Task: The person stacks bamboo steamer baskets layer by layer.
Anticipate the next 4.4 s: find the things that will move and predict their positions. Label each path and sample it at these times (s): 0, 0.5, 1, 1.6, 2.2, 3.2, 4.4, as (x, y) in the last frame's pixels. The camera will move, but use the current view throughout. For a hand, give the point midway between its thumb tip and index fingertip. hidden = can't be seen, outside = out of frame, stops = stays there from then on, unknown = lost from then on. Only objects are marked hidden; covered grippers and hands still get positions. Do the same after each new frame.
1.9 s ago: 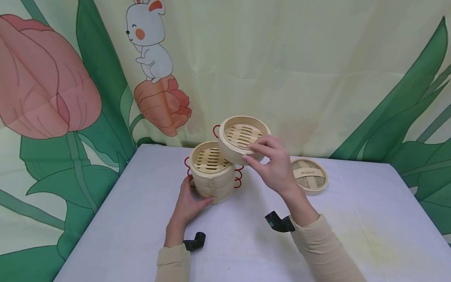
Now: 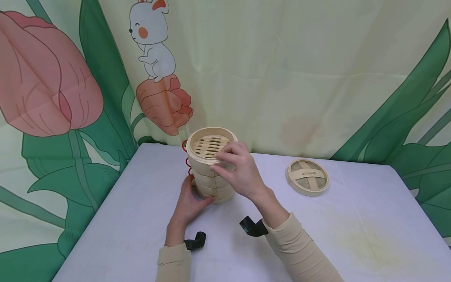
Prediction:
right hand: (214, 164) (215, 164) (214, 165) (219, 159) (236, 158) (267, 159) (311, 159)

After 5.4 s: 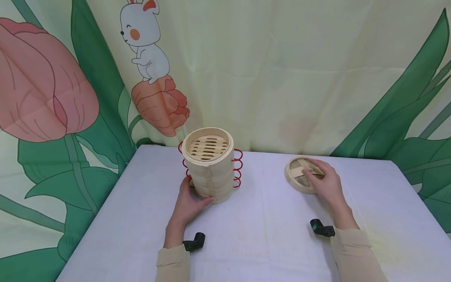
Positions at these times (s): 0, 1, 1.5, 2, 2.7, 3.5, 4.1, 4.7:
round bamboo steamer lid: (305, 173) (306, 173) (305, 173) (306, 174) (305, 171) (303, 164) (296, 159) (290, 153)
right hand: (310, 165) (308, 170) (308, 171) (308, 172) (309, 169) (307, 161) (300, 157) (293, 151)

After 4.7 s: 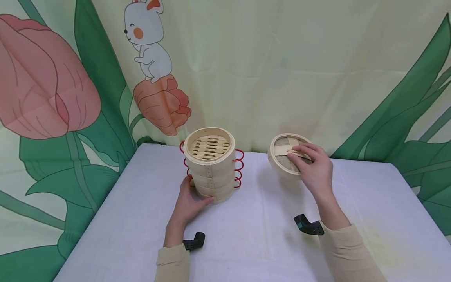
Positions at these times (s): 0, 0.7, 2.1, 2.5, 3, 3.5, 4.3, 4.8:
round bamboo steamer lid: (292, 154) (280, 145) (241, 135) (229, 135) (216, 135) (208, 136) stops
right hand: (294, 152) (282, 142) (242, 133) (229, 132) (216, 132) (208, 132) stops

